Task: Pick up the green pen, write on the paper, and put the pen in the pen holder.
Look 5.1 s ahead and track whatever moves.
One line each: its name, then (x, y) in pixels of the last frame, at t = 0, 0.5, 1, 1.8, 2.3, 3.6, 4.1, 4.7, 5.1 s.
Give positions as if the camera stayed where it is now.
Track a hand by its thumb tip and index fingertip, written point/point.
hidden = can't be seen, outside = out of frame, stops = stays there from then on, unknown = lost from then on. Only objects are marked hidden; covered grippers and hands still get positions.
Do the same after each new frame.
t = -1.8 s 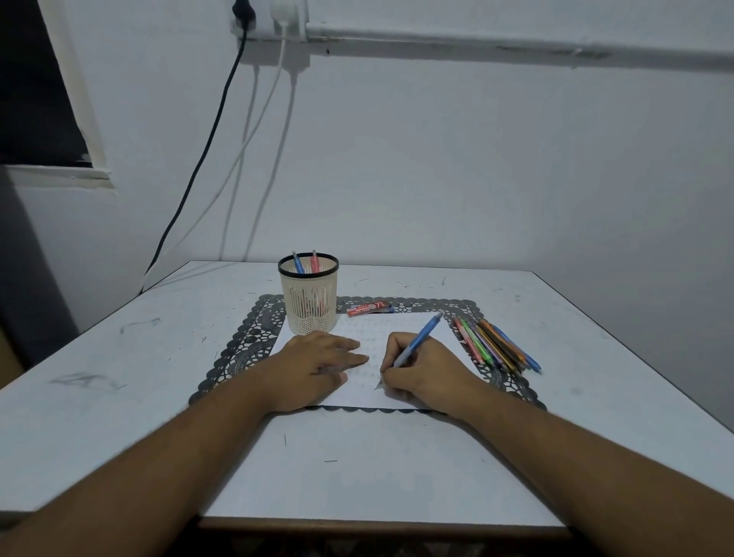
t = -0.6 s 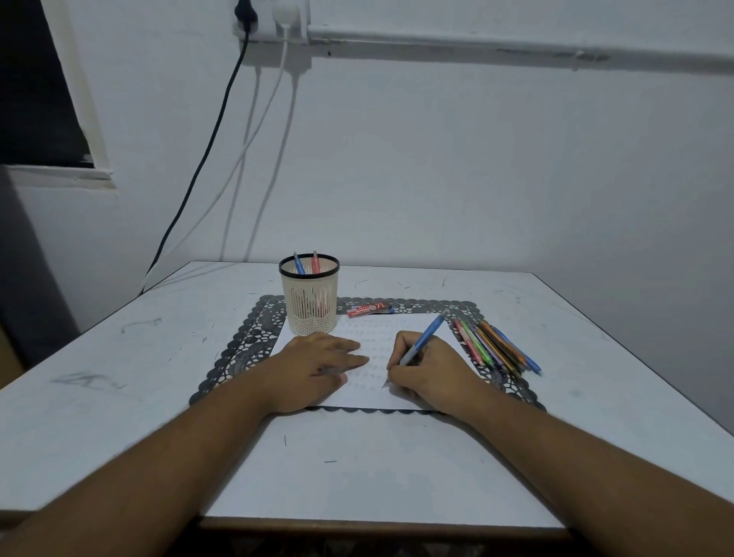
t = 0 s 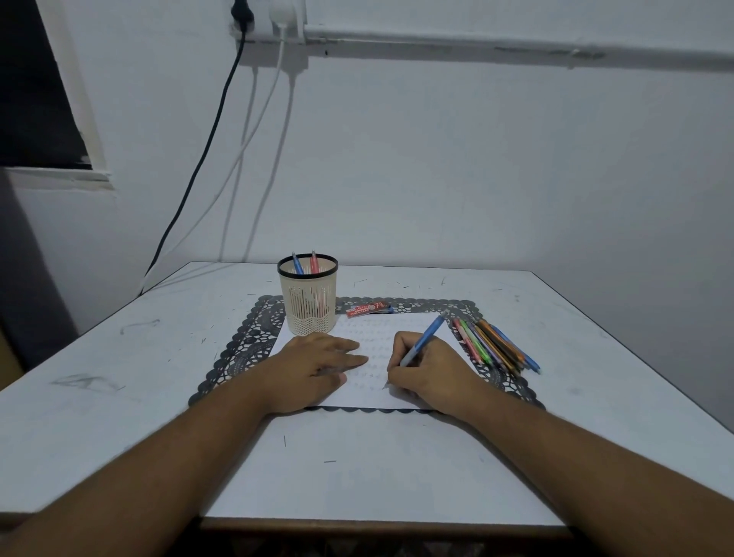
blue mechanical pencil: (417, 346) (424, 345) (423, 345) (422, 348) (427, 344) (445, 329) (429, 328) (363, 214) (323, 260)
left hand: (340, 373)/(365, 357) (341, 372)/(365, 356) (340, 373)/(365, 357) (341, 373)/(366, 357) (340, 373)/(365, 357) (348, 360)/(362, 351) (330, 304)/(264, 272) (320, 320)/(292, 279) (319, 319)/(291, 280)
right hand: (391, 375)/(397, 376) (400, 371)/(406, 373) (400, 373)/(407, 375) (399, 373)/(408, 374) (402, 373)/(412, 374) (423, 334)/(414, 339) (431, 320)/(420, 329) (367, 212)/(380, 176) (326, 234)/(321, 234)

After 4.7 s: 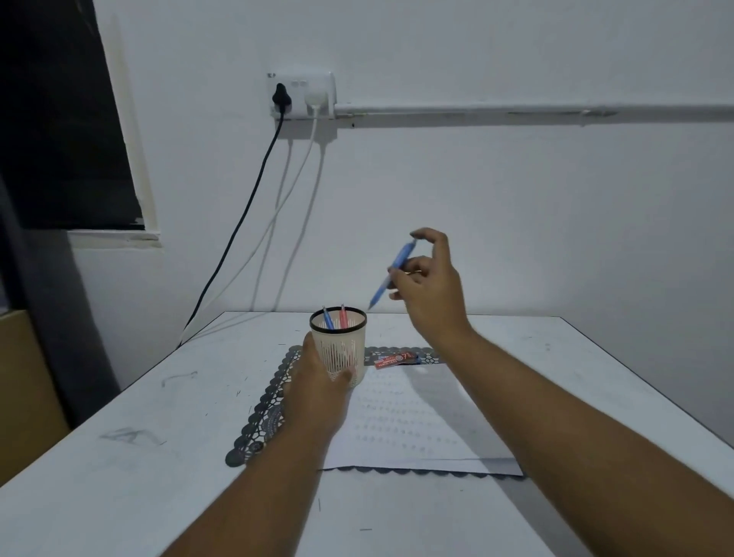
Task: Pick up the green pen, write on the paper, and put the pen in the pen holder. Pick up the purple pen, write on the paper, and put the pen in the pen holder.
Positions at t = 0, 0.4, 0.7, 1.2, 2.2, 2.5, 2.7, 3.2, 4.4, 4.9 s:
blue mechanical pencil: (392, 273) (354, 315) (349, 319) hidden hidden hidden hidden hidden hidden hidden
pink mechanical pencil: (501, 398) (501, 398) (501, 398) (501, 398) (489, 386) (486, 383) (481, 385) (399, 399) (398, 384) (404, 409)
left hand: (350, 373)/(323, 333) (350, 372)/(322, 334) (350, 372)/(323, 334) (364, 359)/(357, 347) (392, 403)/(395, 394) (392, 405)/(388, 401) (392, 405)/(388, 402) (406, 404)/(407, 384) (381, 384)/(383, 386) (394, 399)/(397, 398)
right hand: (396, 271)/(408, 238) (356, 290)/(351, 290) (359, 309)/(357, 296) (410, 396)/(409, 380) (488, 374)/(489, 368) (503, 391)/(505, 377) (496, 388)/(496, 385) (404, 395)/(413, 403) (424, 382)/(423, 382) (440, 367)/(425, 365)

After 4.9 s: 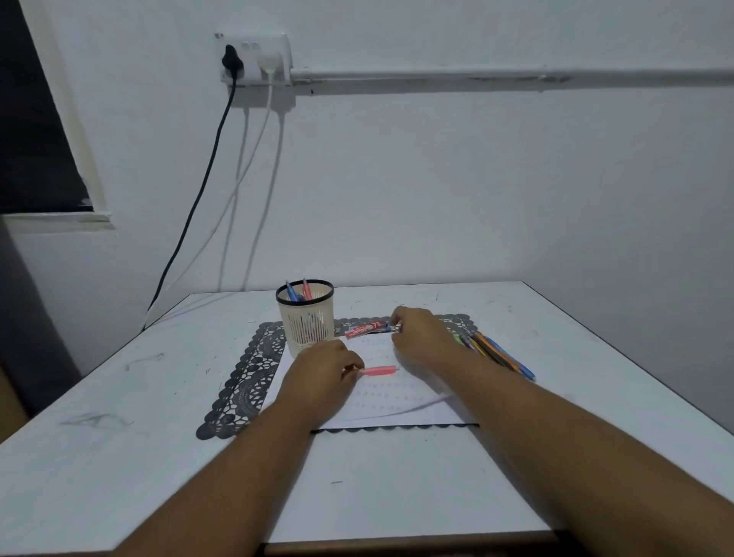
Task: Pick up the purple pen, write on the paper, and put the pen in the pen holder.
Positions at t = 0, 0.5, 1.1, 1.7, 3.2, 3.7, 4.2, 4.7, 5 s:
red pencil lead case: (367, 330) (367, 330) (362, 328) (365, 344) (364, 339) (355, 337) (356, 334) (355, 344) (355, 342)
left hand: (363, 364)/(366, 363) (361, 364)/(367, 362) (362, 363)/(369, 361) (362, 352)/(370, 335) (351, 348)/(363, 336) (360, 342)/(354, 315) (363, 337)/(357, 326) (354, 352)/(354, 337) (351, 351)/(354, 339)
right hand: (407, 331)/(392, 331) (389, 319)/(396, 306) (379, 321)/(377, 325) (373, 346)/(368, 347) (377, 338)/(375, 343) (377, 343)/(375, 345) (374, 346)/(367, 350) (376, 333)/(380, 343) (378, 338)/(377, 337)

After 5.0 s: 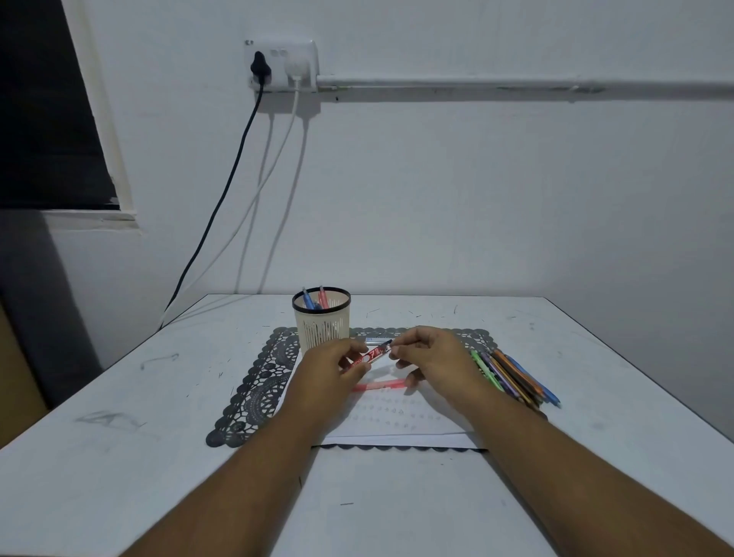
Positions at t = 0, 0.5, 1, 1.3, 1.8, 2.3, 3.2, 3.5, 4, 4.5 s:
left hand: (366, 363)/(370, 351) (366, 363)/(371, 355) (367, 363)/(370, 354) (368, 363)/(370, 353) (368, 361)/(371, 352) (368, 362)/(371, 353) (368, 362)/(373, 350) (370, 361)/(375, 353) (368, 361)/(374, 349) (363, 352)/(378, 323)
right hand: (395, 352)/(394, 351) (396, 351)/(395, 348) (398, 349)/(395, 346) (397, 342)/(396, 347) (399, 339)/(400, 344) (402, 342)/(401, 345) (395, 349)/(393, 343) (403, 337)/(402, 335) (421, 328)/(420, 322) (430, 338)/(427, 331)

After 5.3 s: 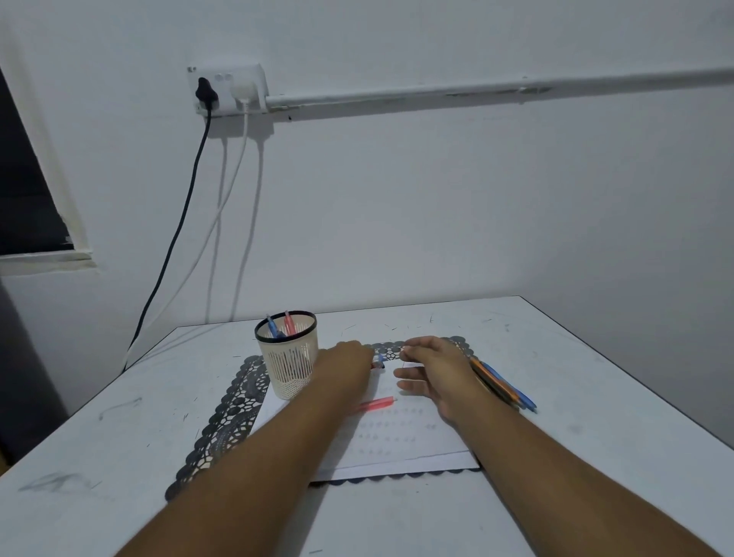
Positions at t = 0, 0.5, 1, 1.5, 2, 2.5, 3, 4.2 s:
pink mechanical pencil: (369, 405) (373, 406) (354, 373) (353, 371) (352, 372) (354, 372) (356, 370) (369, 357)
left hand: (364, 362)/(366, 354) (378, 412)/(379, 400) (344, 376)/(355, 376) (346, 374)/(354, 378) (346, 374)/(354, 379) (346, 375)/(354, 379) (349, 374)/(356, 377) (354, 383)/(362, 378)
right hand: (406, 351)/(404, 347) (402, 354)/(402, 349) (393, 342)/(399, 338) (390, 339)/(395, 335) (384, 343)/(391, 340) (384, 341)/(390, 340) (371, 354)/(381, 356) (390, 337)/(386, 337)

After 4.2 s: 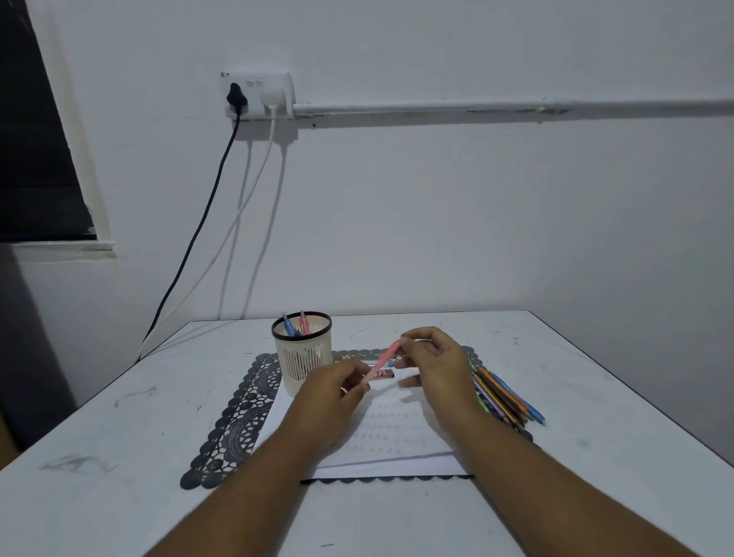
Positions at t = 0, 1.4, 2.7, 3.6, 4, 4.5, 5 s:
pink mechanical pencil: (382, 361) (405, 366) stops
left hand: (367, 385)/(375, 380) (375, 398)/(379, 406) (378, 395)/(380, 404) stops
right hand: (405, 342)/(401, 341) (424, 329)/(424, 359) (430, 331)/(433, 357) (428, 326)/(421, 347) (429, 328)/(427, 350) (428, 335)/(433, 354) (429, 334)/(434, 354)

